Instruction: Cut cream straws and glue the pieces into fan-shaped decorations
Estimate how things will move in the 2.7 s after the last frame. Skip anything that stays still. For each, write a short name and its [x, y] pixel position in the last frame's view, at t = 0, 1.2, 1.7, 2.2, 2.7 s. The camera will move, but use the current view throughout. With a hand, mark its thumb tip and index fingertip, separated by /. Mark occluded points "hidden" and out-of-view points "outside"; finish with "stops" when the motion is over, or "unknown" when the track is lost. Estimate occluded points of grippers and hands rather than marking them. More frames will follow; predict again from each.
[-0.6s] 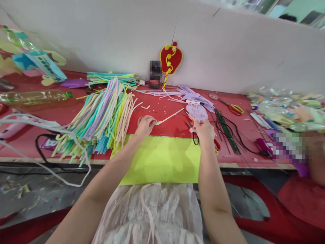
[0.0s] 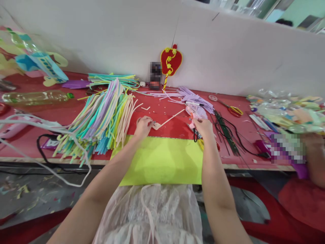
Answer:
small pink glue gun: [196, 117] [174, 107] stops
large scissors with yellow and red handles: [201, 142] [201, 139] [204, 140] [207, 136] [172, 119]
long cream pipe-cleaner straw: [172, 117] [166, 121] stops
left hand: [152, 122]/[154, 124] [156, 123]/[154, 124] [156, 124]/[155, 123] [149, 116]/[149, 124] [157, 131]/[158, 122]
right hand: [193, 120]/[194, 126] [209, 143]/[207, 139] [210, 148]/[211, 146] [199, 145]/[203, 152] [166, 120]/[171, 121]

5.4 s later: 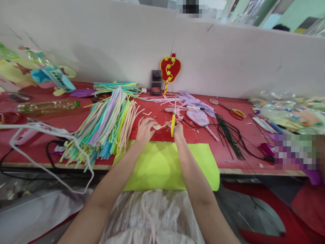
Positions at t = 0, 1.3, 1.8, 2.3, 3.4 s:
large scissors with yellow and red handles: [174, 120] [190, 122] [188, 121] [180, 131] [176, 135]
cream fan-shaped decoration: [157, 127] [156, 123] [154, 120] [151, 109] [160, 115]
long cream pipe-cleaner straw: [167, 125] [175, 120] [174, 118] [181, 101] [189, 112]
left hand: [155, 128]/[157, 123] [159, 126]/[159, 123] [157, 123]/[157, 121] [155, 112]/[155, 109] [164, 119]/[164, 115]
right hand: [166, 121]/[172, 123] [173, 120]/[178, 124] [177, 117]/[177, 122] [175, 131]/[177, 137] [171, 135]/[177, 142]

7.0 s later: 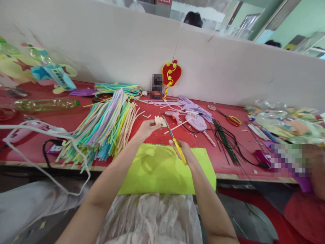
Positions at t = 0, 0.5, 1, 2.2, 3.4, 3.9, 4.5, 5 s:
large scissors with yellow and red handles: [174, 140] [179, 142] [196, 143] [203, 148] stops
cream fan-shaped decoration: [159, 121] [155, 120] [157, 125] [157, 133] stops
long cream pipe-cleaner straw: [178, 126] [178, 126] [178, 126] [180, 130] [185, 125] [191, 127] [187, 126] [175, 133]
left hand: [162, 126]/[163, 123] [157, 124]/[158, 120] [160, 130]/[160, 125] [155, 131]/[155, 130] [158, 148]/[158, 147] [157, 135]/[156, 137] [157, 136]/[156, 135] [157, 133]/[157, 130]
right hand: [169, 141]/[175, 150] [176, 145]/[179, 146] [198, 145]/[200, 141] [174, 129]/[174, 125] [184, 125]/[183, 126] [193, 124]/[191, 124] [189, 124]/[187, 123] [183, 130]/[184, 126]

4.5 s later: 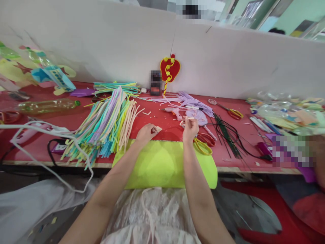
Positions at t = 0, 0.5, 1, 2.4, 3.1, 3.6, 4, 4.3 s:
long cream pipe-cleaner straw: [186, 121] [175, 128] [183, 135] [153, 121] [169, 125] [165, 122] [172, 123] [170, 120]
left hand: [157, 132]/[156, 131] [157, 129]/[157, 126] [159, 130]/[159, 128] [156, 126]/[154, 125] [158, 126]/[157, 128] [156, 124]/[155, 127] [160, 129]/[160, 131] [162, 133]/[162, 135]
right hand: [188, 118]/[187, 118] [183, 125]/[184, 121] [188, 126]/[189, 128] [162, 129]/[161, 128] [167, 126]/[164, 126] [170, 124]/[171, 123] [165, 126]/[163, 127] [164, 127]/[164, 129]

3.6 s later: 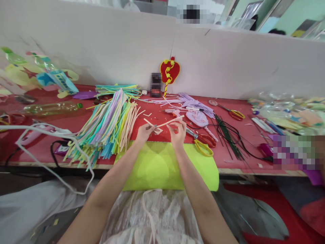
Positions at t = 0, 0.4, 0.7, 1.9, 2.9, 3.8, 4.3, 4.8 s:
cream fan-shaped decoration: [158, 131] [158, 131] [158, 131] [158, 131] [158, 125] stops
long cream pipe-cleaner straw: [166, 123] [172, 124] [170, 121] [179, 122] [169, 123] [172, 123] stops
left hand: [156, 125]/[156, 129] [160, 130]/[160, 132] [162, 134]/[162, 136] [153, 127]/[150, 125] [155, 127]/[154, 124] [152, 122]/[157, 125] [157, 128]/[157, 127] [158, 128]/[157, 127]
right hand: [170, 126]/[171, 124] [165, 127]/[163, 128] [164, 128]/[164, 131] [179, 122]/[177, 122] [169, 126]/[166, 125] stops

